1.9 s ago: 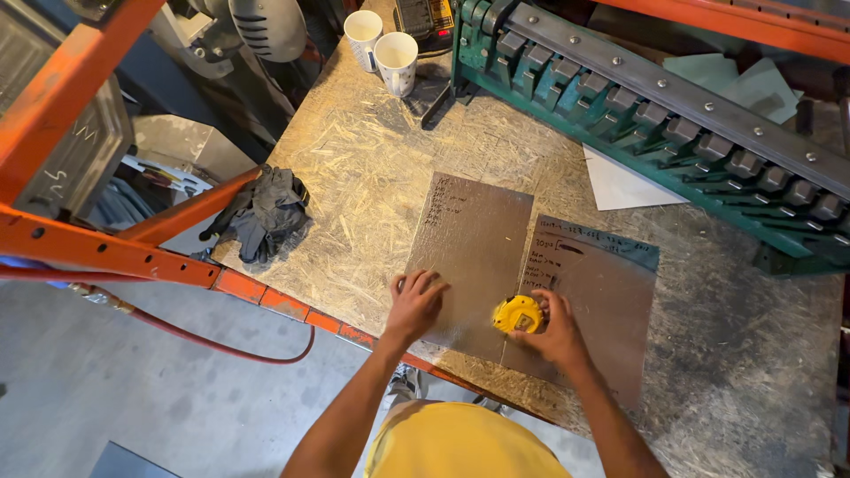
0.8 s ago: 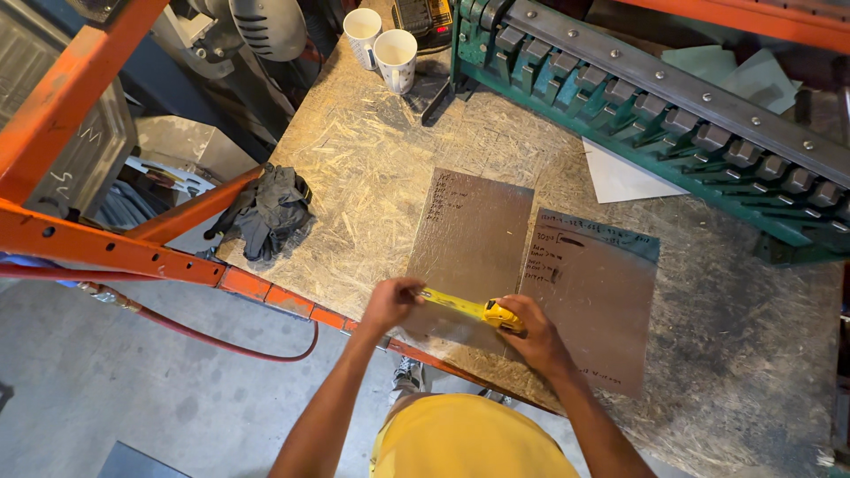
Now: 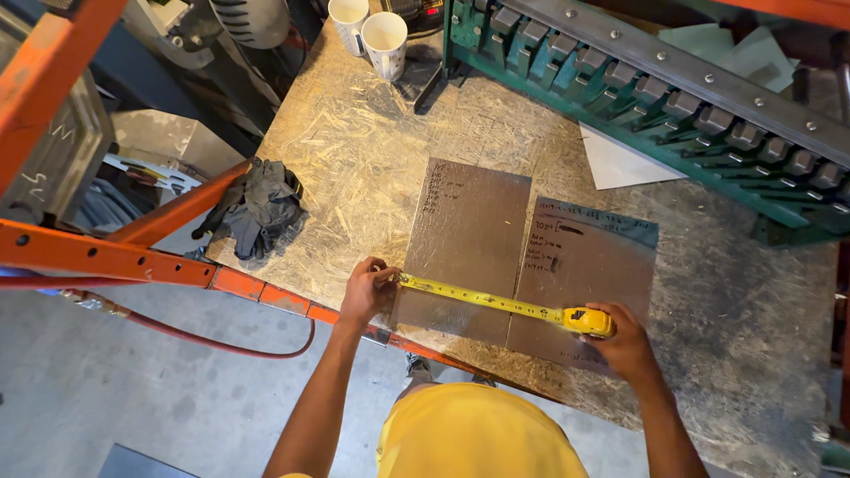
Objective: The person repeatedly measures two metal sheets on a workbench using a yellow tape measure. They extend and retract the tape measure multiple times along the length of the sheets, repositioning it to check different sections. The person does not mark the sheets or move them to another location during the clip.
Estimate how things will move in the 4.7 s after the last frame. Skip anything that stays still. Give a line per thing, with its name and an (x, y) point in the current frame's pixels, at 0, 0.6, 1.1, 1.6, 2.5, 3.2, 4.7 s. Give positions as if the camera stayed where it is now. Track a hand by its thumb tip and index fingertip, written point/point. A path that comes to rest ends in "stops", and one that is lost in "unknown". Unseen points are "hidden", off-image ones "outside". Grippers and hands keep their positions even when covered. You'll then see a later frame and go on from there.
yellow tape measure: (588, 321) (587, 317) (539, 309) (541, 315) (735, 374) (687, 356) (575, 243)
left hand: (394, 287)/(398, 276) (395, 288)/(399, 277) (455, 297)/(459, 286) (513, 317)/(513, 308) (513, 315)/(518, 303) (513, 315)/(518, 303) (525, 237)/(529, 233)
right hand: (582, 340)/(588, 305) (581, 346)/(590, 307) (532, 331)/(539, 296) (541, 335)/(546, 301) (734, 396)/(745, 362) (685, 378)/(690, 345) (582, 264)/(584, 230)

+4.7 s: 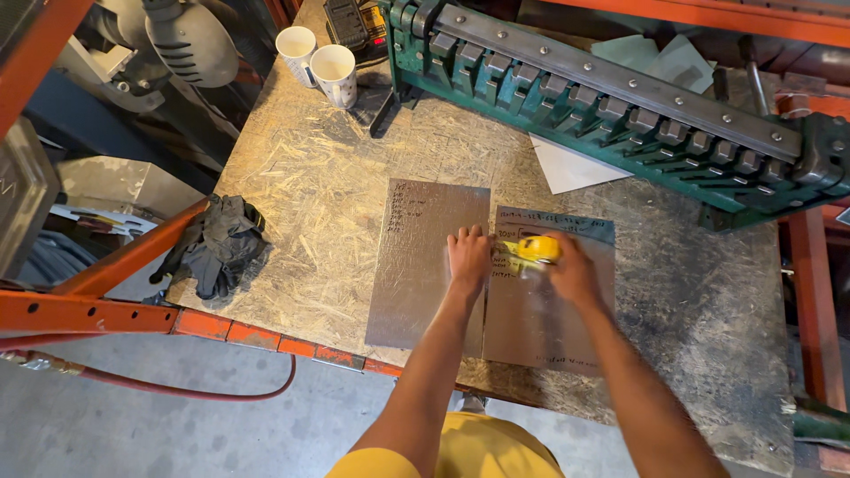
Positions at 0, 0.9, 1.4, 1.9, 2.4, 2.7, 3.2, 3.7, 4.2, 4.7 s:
yellow tape measure: (538, 248) (688, 275) (674, 274) (512, 269) (473, 297) (473, 297) (473, 297) (473, 297) (473, 298) (461, 313)
left hand: (490, 247)/(494, 243) (492, 248)/(494, 240) (494, 248)/(496, 243) (483, 282)/(487, 278) (434, 292)/(433, 280) (411, 289)/(398, 257) (410, 288)/(399, 257) (410, 288)/(399, 258) (410, 290)/(399, 260) (423, 314)/(424, 288)
right hand: (546, 269)/(544, 235) (696, 290)/(703, 261) (680, 293)/(688, 262) (510, 280)/(527, 256) (533, 300)/(536, 287) (562, 312)/(578, 289) (565, 311)/(579, 290) (565, 312)/(579, 290) (472, 308)/(491, 267) (455, 337)/(457, 298)

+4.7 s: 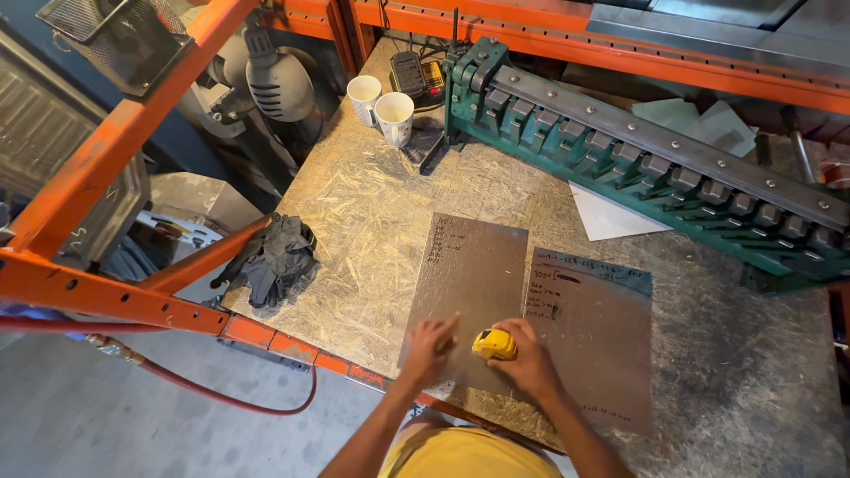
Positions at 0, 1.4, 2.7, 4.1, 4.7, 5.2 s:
yellow tape measure: (495, 344) (648, 377) (647, 380) (701, 407) (768, 439) (706, 406)
left hand: (458, 341)/(460, 315) (403, 336)/(406, 317) (424, 337)/(426, 315) (521, 377)/(522, 362) stops
right hand: (488, 366)/(493, 328) (645, 398)/(648, 363) (646, 400)/(650, 368) (703, 428)/(705, 393) (770, 460)/(776, 421) (709, 426)/(711, 391)

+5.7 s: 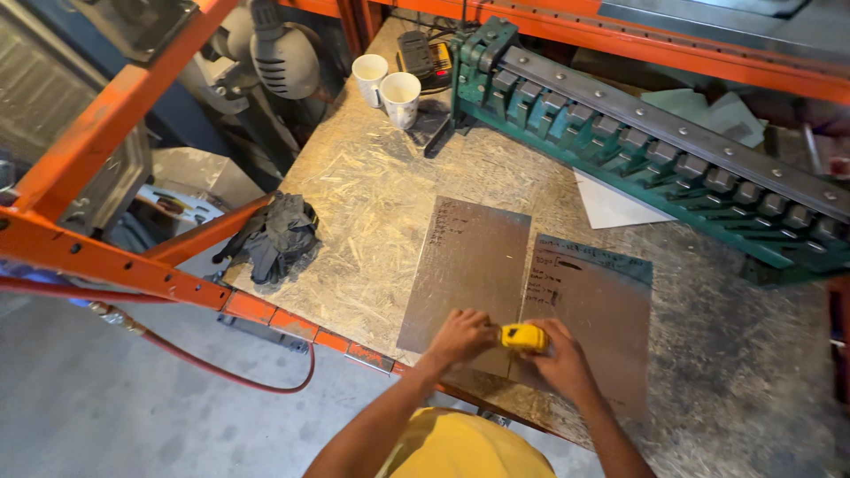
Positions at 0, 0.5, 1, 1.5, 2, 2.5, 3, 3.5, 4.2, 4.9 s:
yellow tape measure: (523, 337) (449, 234) (455, 228) (562, 239) (601, 254) (591, 257) (479, 253) (470, 269) stops
left hand: (494, 344)/(500, 331) (425, 239)/(426, 231) (425, 234)/(423, 230) (414, 223)/(416, 227) (413, 224)/(416, 227) (418, 230)/(420, 226) (454, 263)/(457, 253) (448, 272)/(445, 274) (402, 283)/(398, 260) (406, 283)/(400, 262)
right hand: (525, 359)/(524, 326) (450, 247)/(449, 219) (453, 238)/(456, 210) (565, 255)/(564, 224) (610, 270)/(610, 242) (600, 273)/(597, 245) (478, 272)/(479, 239) (481, 271)/(491, 254) (630, 377)/(648, 365) (634, 380)/(649, 369)

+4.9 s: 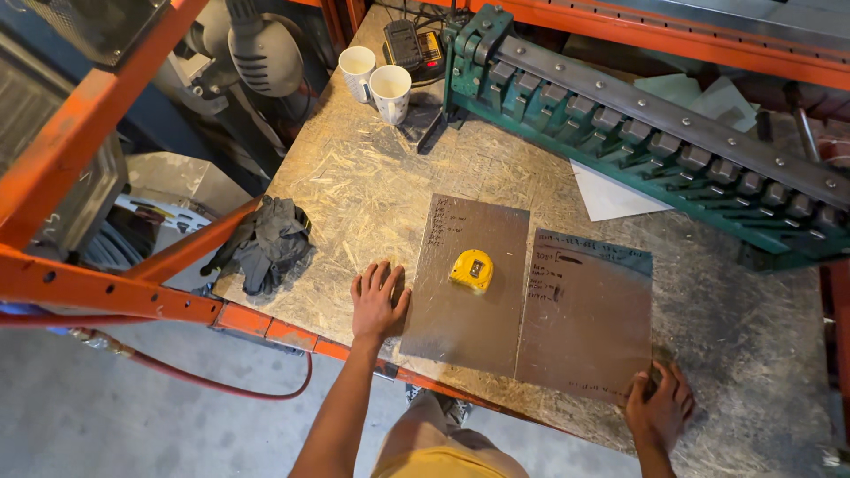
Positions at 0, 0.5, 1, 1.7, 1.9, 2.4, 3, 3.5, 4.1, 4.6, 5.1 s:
yellow tape measure: (471, 268) (471, 268) (474, 267) (490, 288) (516, 319) (539, 301) (579, 295) (711, 326) (792, 355) (715, 321) (558, 287)
left hand: (408, 291)/(401, 269) (409, 293)/(402, 270) (489, 284)/(466, 247) (502, 316)/(498, 275) (522, 346)/(523, 309) (519, 307)/(518, 295) (517, 294)/(519, 287) (513, 285)/(539, 283) (530, 293)/(536, 280) (533, 291)/(543, 280) (533, 295)/(532, 288)
right hand: (642, 378)/(656, 365) (642, 378)/(656, 365) (642, 379)/(656, 366) (582, 357)/(590, 338) (518, 339)/(525, 309) (525, 321)/(544, 283) (570, 323)/(584, 288) (711, 344)/(716, 313) (783, 369)/(793, 335) (716, 339)/(720, 305) (560, 309)/(561, 275)

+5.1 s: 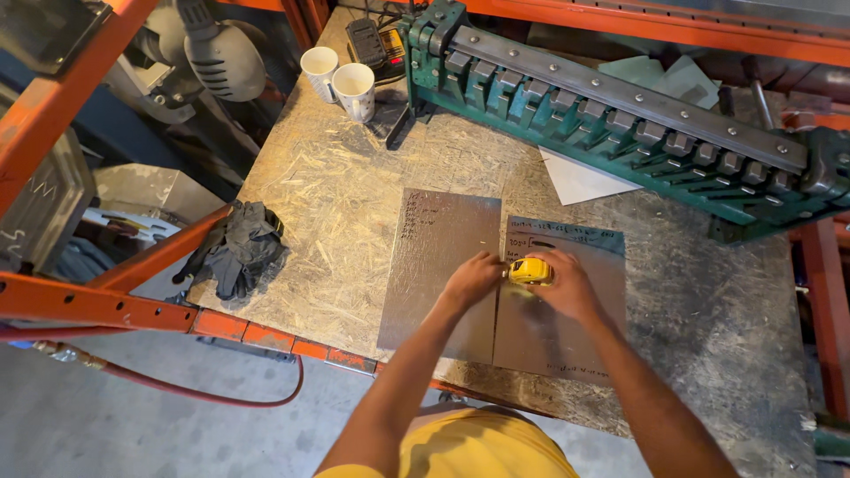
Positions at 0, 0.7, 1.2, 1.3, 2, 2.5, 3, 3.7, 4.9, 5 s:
yellow tape measure: (530, 271) (407, 296) (631, 342) (674, 352) (716, 354) (503, 315) (506, 343) (693, 374) (535, 342) (530, 331)
left hand: (505, 279)/(504, 273) (383, 308)/(382, 297) (379, 306)/(382, 299) (379, 304)/(383, 298) (383, 305)/(385, 297) (425, 312)/(428, 300) (474, 354)/(482, 341) (491, 359)/(493, 347) (506, 353)/(510, 336) (503, 342)/(507, 325)
right hand: (530, 291)/(528, 257) (408, 316)/(399, 286) (635, 361)/(632, 327) (675, 369)/(678, 340) (718, 367)/(720, 334) (506, 336)/(499, 302) (508, 366)/(504, 331) (699, 390)/(698, 357) (543, 365)/(534, 325) (536, 354)/(527, 314)

